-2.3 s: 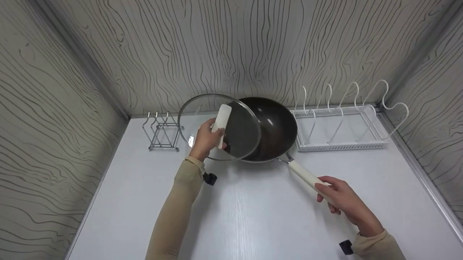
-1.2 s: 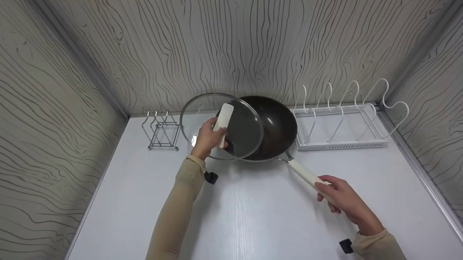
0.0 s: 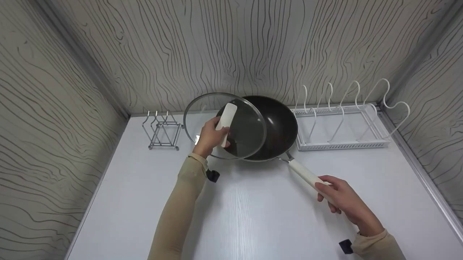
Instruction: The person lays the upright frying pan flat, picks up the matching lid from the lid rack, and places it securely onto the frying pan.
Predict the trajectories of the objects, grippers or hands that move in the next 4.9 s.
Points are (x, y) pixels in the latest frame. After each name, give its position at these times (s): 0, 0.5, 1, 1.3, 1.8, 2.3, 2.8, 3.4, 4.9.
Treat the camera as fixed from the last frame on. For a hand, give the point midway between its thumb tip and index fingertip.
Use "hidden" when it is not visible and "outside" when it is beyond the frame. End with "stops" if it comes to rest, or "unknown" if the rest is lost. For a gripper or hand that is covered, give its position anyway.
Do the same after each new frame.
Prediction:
glass lid with white handle: (225, 126) (227, 126) (228, 126) (229, 126) (230, 126) (231, 126) (232, 125) (235, 125) (239, 125)
left hand: (232, 129) (233, 129) (235, 130) (235, 129) (236, 129) (237, 129) (238, 129) (242, 129) (246, 128)

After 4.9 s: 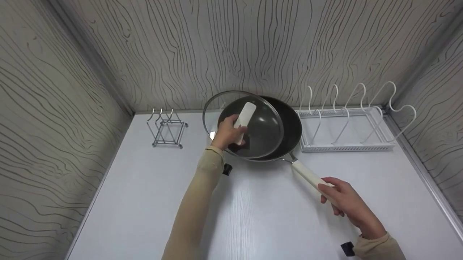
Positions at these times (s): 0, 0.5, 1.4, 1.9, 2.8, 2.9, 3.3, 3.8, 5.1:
glass lid with white handle: (243, 124) (244, 125) (246, 124) (247, 125) (250, 125) (250, 125) (251, 125) stops
left hand: (250, 128) (250, 128) (253, 129) (254, 129) (255, 129) (255, 129) (257, 129) stops

